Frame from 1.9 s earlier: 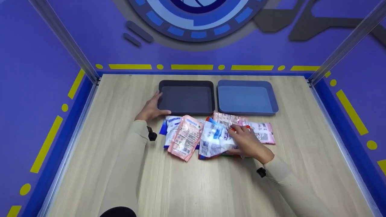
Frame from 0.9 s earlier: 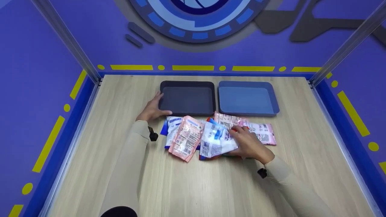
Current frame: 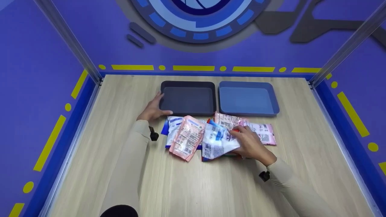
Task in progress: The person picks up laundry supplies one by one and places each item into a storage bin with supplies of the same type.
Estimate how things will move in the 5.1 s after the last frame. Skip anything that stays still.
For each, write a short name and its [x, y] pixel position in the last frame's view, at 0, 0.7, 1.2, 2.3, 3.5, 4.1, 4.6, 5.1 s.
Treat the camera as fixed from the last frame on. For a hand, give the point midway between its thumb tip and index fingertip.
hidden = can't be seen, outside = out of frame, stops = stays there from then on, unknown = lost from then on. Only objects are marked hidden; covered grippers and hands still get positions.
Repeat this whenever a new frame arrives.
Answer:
white, blue and red detergent bag: [225, 140] [226, 140] [227, 138] [228, 131] [225, 124] [225, 120] [223, 116] [222, 111]
right hand: [229, 144] [233, 142] [236, 138] [237, 131] [231, 124] [232, 122] [231, 118] [230, 113]

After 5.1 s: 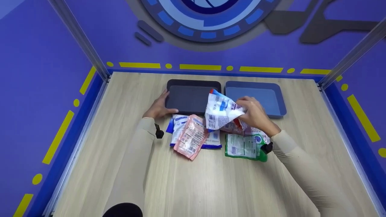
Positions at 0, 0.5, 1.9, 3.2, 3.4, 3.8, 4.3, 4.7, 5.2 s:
white, blue and red detergent bag: [227, 111] [224, 107] [217, 96] [210, 92] [209, 92] [206, 91] [201, 88] [198, 86] [196, 86]
right hand: [236, 113] [234, 109] [227, 99] [219, 95] [217, 94] [215, 93] [209, 89] [206, 86] [204, 87]

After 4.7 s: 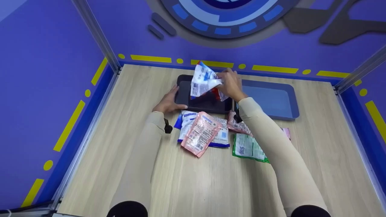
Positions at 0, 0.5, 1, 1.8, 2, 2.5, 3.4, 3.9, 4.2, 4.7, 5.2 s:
right hand: [217, 84] [215, 84] [215, 87] [213, 89] [213, 89] stops

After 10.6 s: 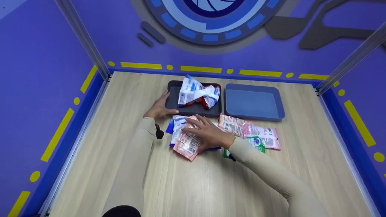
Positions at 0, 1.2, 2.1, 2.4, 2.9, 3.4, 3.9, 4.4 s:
pink laundry pouch: [191, 139] [191, 140] [195, 140] [197, 139] [199, 138] [207, 137] [213, 135] [217, 133]

